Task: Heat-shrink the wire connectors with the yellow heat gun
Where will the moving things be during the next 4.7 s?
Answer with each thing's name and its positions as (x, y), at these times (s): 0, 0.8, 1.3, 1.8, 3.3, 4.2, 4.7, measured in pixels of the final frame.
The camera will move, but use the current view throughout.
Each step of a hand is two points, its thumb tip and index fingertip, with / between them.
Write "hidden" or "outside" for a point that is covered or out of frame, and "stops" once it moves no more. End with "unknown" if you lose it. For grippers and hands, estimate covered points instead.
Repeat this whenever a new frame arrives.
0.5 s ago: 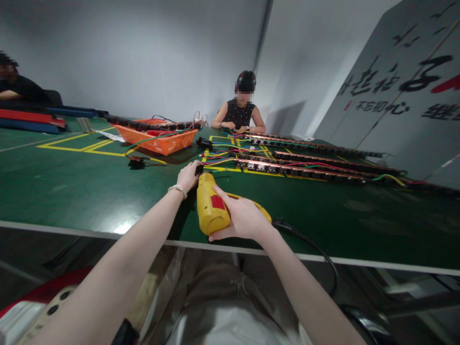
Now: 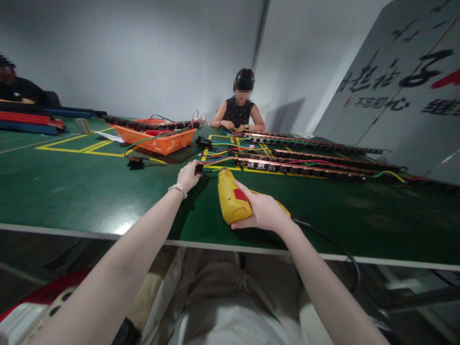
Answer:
yellow heat gun: (234, 199) (226, 203) (213, 206) (218, 206) (209, 204) (236, 196) (219, 205)
right hand: (233, 226)/(236, 180) (220, 237)/(231, 185) (211, 241)/(218, 186) (218, 241)/(221, 185) (203, 241)/(216, 185) (232, 223)/(243, 179) (215, 238)/(224, 186)

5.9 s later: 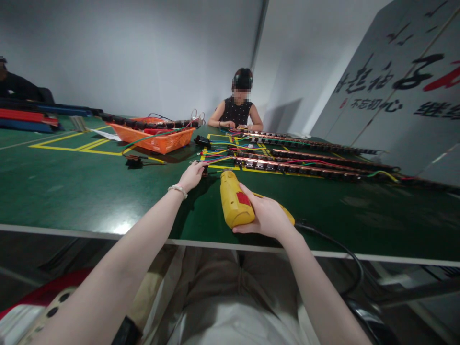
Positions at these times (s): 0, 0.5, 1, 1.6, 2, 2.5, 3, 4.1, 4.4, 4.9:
yellow heat gun: (236, 200) (239, 199) (221, 201) (213, 205) (220, 204) (235, 200) (239, 198) (220, 205) (232, 202) (237, 201)
right hand: (235, 229)/(241, 183) (233, 226)/(247, 182) (212, 233)/(228, 185) (208, 242)/(218, 185) (220, 237)/(225, 184) (234, 230)/(239, 181) (231, 225)/(246, 182) (219, 240)/(224, 185) (231, 235)/(235, 183) (234, 231)/(241, 183)

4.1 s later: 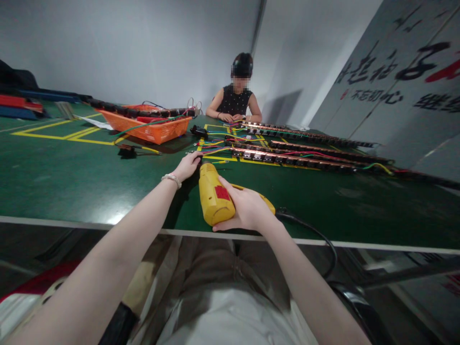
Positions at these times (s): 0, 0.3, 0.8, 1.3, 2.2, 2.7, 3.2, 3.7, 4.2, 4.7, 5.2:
yellow heat gun: (216, 196) (228, 193) (233, 191) (226, 191) (214, 194) (215, 193) (221, 194) (230, 193) (229, 193) (202, 196) (207, 196)
right hand: (215, 229)/(220, 175) (227, 225)/(232, 173) (229, 221)/(238, 173) (222, 223)/(234, 175) (215, 226)/(217, 174) (218, 223)/(218, 173) (222, 228)/(225, 174) (228, 227)/(235, 174) (224, 226)/(235, 175) (197, 234)/(209, 177) (203, 233)/(212, 176)

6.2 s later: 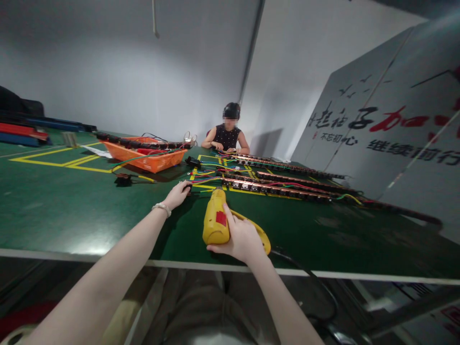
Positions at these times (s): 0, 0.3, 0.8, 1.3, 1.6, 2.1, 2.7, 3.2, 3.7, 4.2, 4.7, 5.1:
yellow heat gun: (216, 218) (205, 220) (196, 226) (217, 221) (221, 218) (206, 218) (189, 222) (207, 221) (218, 217) (204, 220) (192, 225) (206, 223)
right hand: (209, 249)/(226, 204) (192, 248)/(216, 205) (191, 262)/(203, 207) (213, 254)/(223, 204) (216, 247)/(227, 203) (193, 248)/(217, 203) (178, 257)/(198, 204) (203, 253)/(213, 202) (213, 247)/(225, 202) (192, 251)/(215, 205) (186, 258)/(200, 208) (204, 256)/(211, 205)

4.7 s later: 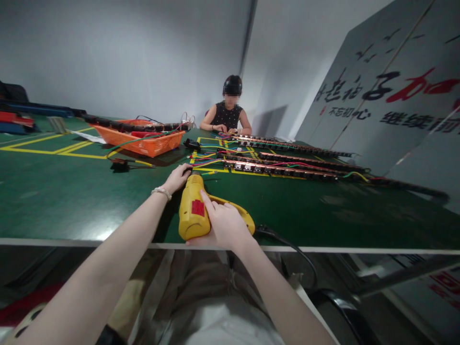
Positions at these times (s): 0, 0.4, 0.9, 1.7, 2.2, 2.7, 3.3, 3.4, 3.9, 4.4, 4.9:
yellow heat gun: (194, 208) (209, 205) (223, 200) (198, 210) (209, 205) (229, 199) (209, 204) (205, 205) (203, 206) (221, 199) (214, 199)
right hand: (190, 240)/(202, 190) (208, 237)/(213, 187) (220, 229)/(229, 184) (196, 239)/(204, 190) (207, 238)/(212, 187) (224, 226)/(235, 183) (200, 236)/(219, 187) (195, 238)/(214, 188) (198, 239)/(208, 188) (217, 229)/(227, 184) (204, 228)/(224, 184)

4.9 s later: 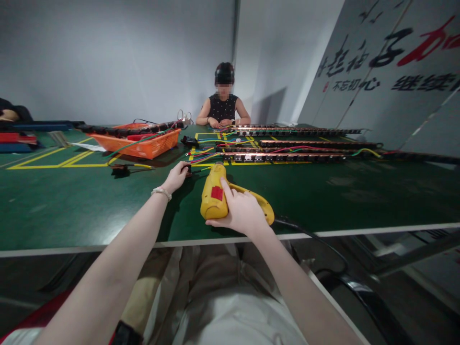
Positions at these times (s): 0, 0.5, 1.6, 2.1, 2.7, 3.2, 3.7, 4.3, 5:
yellow heat gun: (214, 194) (194, 202) (227, 193) (209, 201) (208, 203) (213, 203) (216, 204) (221, 202) (221, 202)
black connector with green wire: (188, 169) (187, 168) (189, 169) (188, 168) (163, 163) (161, 168) stops
black connector with yellow wire: (121, 171) (121, 171) (121, 171) (121, 171) (121, 171) (113, 171) (106, 166) (182, 170) (196, 174)
left hand: (187, 168)/(191, 166) (188, 168)/(192, 166) (187, 168)/(193, 164) (190, 169)/(193, 166) (168, 160)/(170, 162) (127, 175)/(124, 165) (119, 167)/(113, 163) (189, 175)/(189, 169) (203, 179)/(204, 169)
right hand: (206, 223)/(222, 178) (194, 229)/(201, 185) (226, 220)/(230, 176) (208, 235)/(214, 183) (206, 238)/(213, 185) (215, 236)/(217, 184) (224, 239)/(217, 184) (225, 236)/(223, 184) (220, 236)/(226, 185)

